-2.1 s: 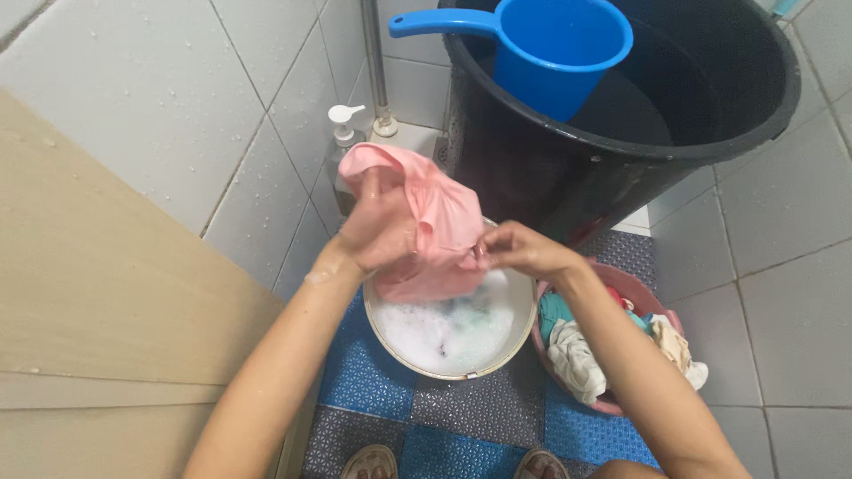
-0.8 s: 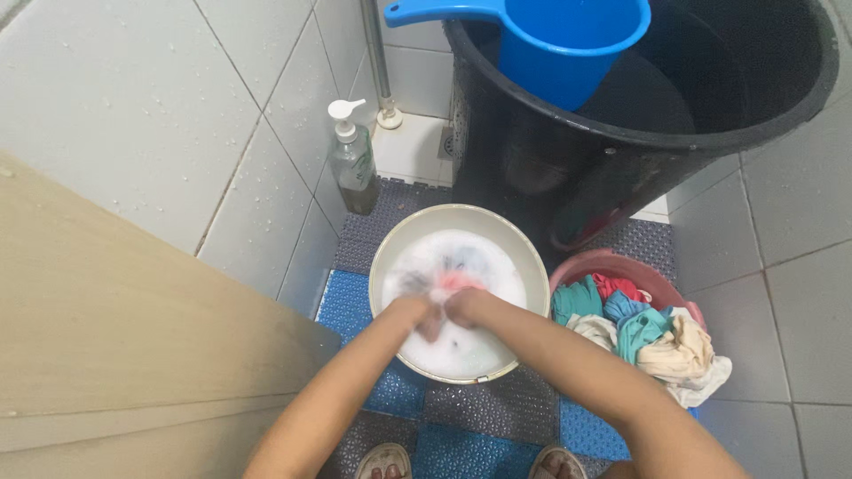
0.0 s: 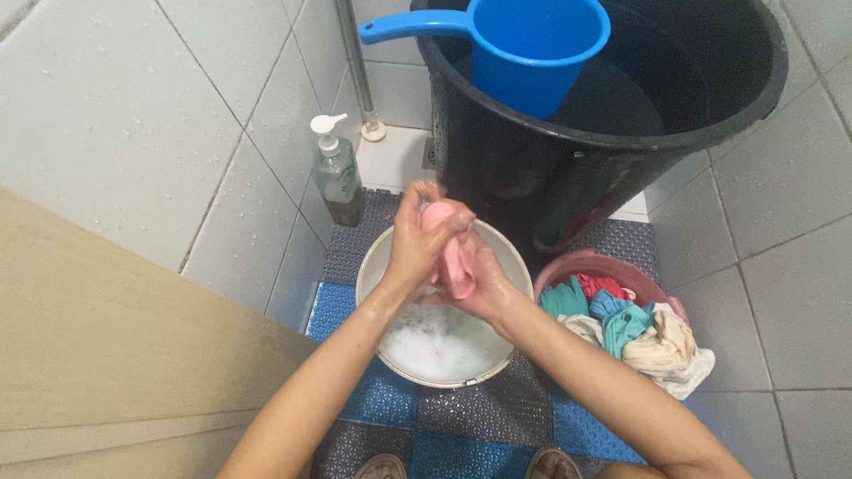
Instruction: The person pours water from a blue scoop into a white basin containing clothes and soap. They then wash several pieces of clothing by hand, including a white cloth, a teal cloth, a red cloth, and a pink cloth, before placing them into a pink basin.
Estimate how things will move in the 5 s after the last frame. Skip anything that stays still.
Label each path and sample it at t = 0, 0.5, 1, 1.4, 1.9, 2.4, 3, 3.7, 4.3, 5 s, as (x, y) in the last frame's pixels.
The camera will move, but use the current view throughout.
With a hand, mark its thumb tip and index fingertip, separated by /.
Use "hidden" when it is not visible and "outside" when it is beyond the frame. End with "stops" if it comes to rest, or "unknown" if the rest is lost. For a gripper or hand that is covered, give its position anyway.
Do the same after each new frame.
pink cloth: (453, 250) (448, 277) (654, 297) (642, 333) stops
light blue cloth: hidden hidden hidden hidden (439, 302) (448, 228) (422, 282) (410, 231) (454, 275) (425, 229)
left hand: (465, 217)/(444, 201) (415, 206)/(423, 239) (619, 329)/(640, 297) (494, 247)/(511, 235) (417, 306)/(424, 289) (416, 206)/(417, 187) (424, 209)/(429, 215) (399, 198)/(411, 213) (417, 313)/(419, 296) (415, 200)/(410, 179)
right hand: (459, 230)/(434, 239) (439, 242)/(427, 240) (642, 268)/(657, 272) (559, 268)/(566, 250) (461, 301)/(454, 288) (493, 211)/(475, 194) (420, 230)/(414, 240) (401, 230)/(397, 226) (437, 311)/(428, 300) (452, 214)/(437, 215)

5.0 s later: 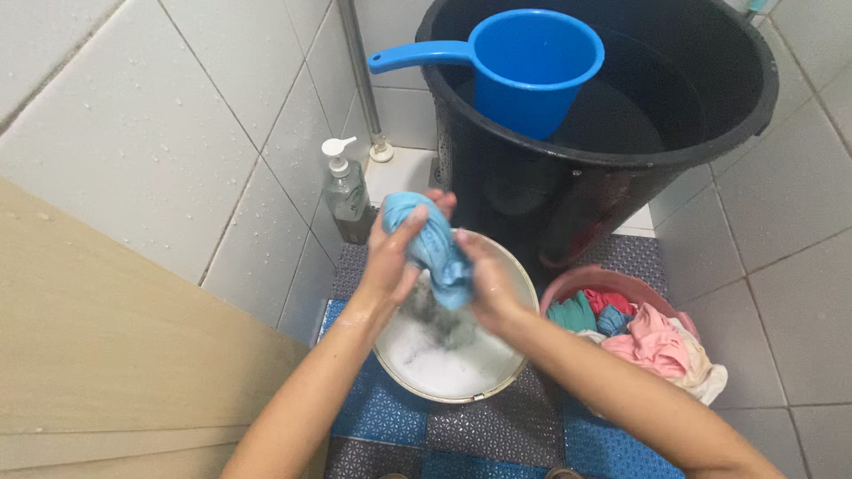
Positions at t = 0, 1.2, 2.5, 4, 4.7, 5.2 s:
light blue cloth: (433, 245) (644, 331) (667, 333) stops
pale green cloth: hidden hidden (464, 248) (455, 260) (457, 283) (444, 271)
left hand: (422, 217)/(418, 196) (615, 380)/(645, 340) (438, 264)/(454, 239) (374, 222)/(410, 233) (424, 264)/(439, 267) (407, 211)/(424, 225)
right hand: (458, 230)/(443, 230) (638, 308)/(650, 305) (486, 228)/(484, 215) (520, 199)/(498, 204) (489, 256)/(497, 215) (481, 221)/(470, 231)

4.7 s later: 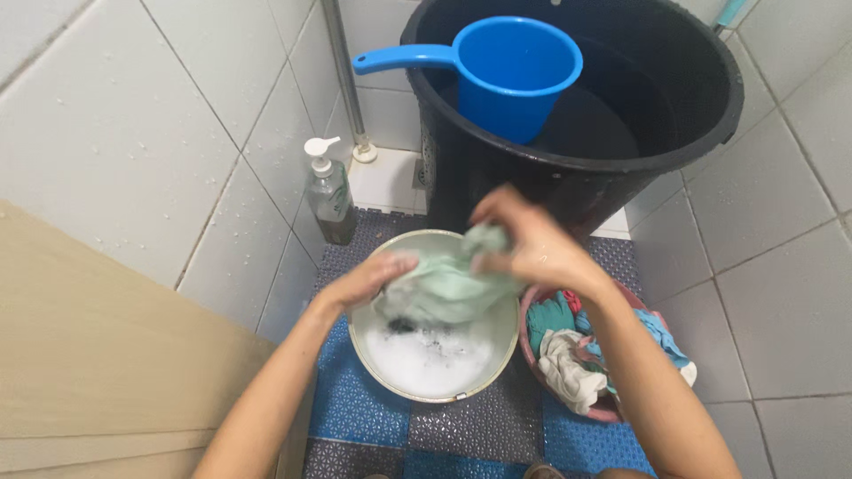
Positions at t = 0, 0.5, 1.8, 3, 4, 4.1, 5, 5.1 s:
pale green cloth: (446, 282) (433, 270) (471, 204) (508, 273) (674, 349) stops
black patterned cloth: hidden hidden hidden hidden (444, 284) (431, 284) (426, 260) (434, 269)
left hand: (413, 264)/(428, 267) (397, 211)/(413, 225) (443, 283)/(440, 260) (518, 253)/(506, 252) (410, 301)/(412, 288) (400, 316)/(406, 297) (413, 206)/(435, 215) (424, 222)/(439, 236)
right hand: (477, 255)/(485, 215) (469, 221)/(458, 231) (514, 157)/(511, 157) (496, 247)/(499, 229) (477, 282)/(473, 275) (458, 283)/(455, 272) (417, 199)/(432, 217) (428, 206)/(438, 226)

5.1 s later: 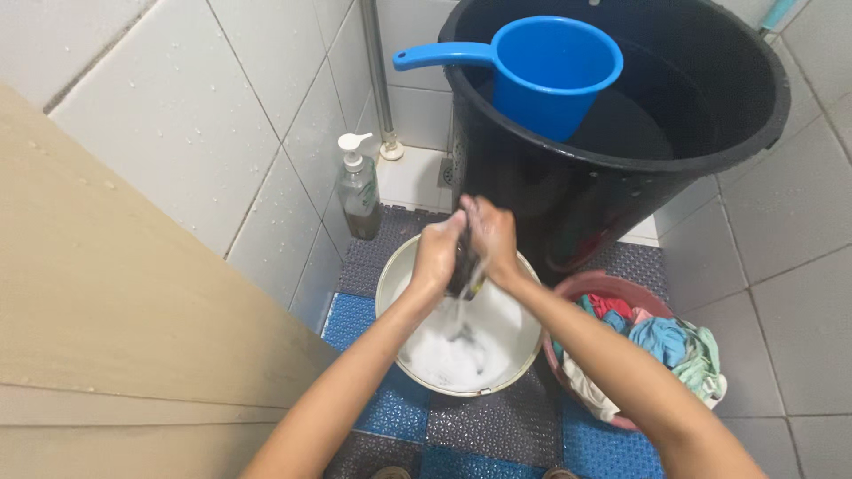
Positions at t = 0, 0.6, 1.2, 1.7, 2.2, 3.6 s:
black patterned cloth: (465, 263) (443, 323) (460, 251) (476, 251) (647, 230) (635, 282)
left hand: (455, 217)/(468, 232) (457, 331)/(471, 248) (457, 209)/(453, 205) (453, 223)/(463, 260) (648, 280)/(633, 256) (490, 362)/(485, 352)
right hand: (461, 202)/(469, 221) (448, 315)/(441, 305) (475, 238)/(454, 248) (463, 252)/(450, 256) (633, 236)/(648, 222) (518, 378)/(544, 359)

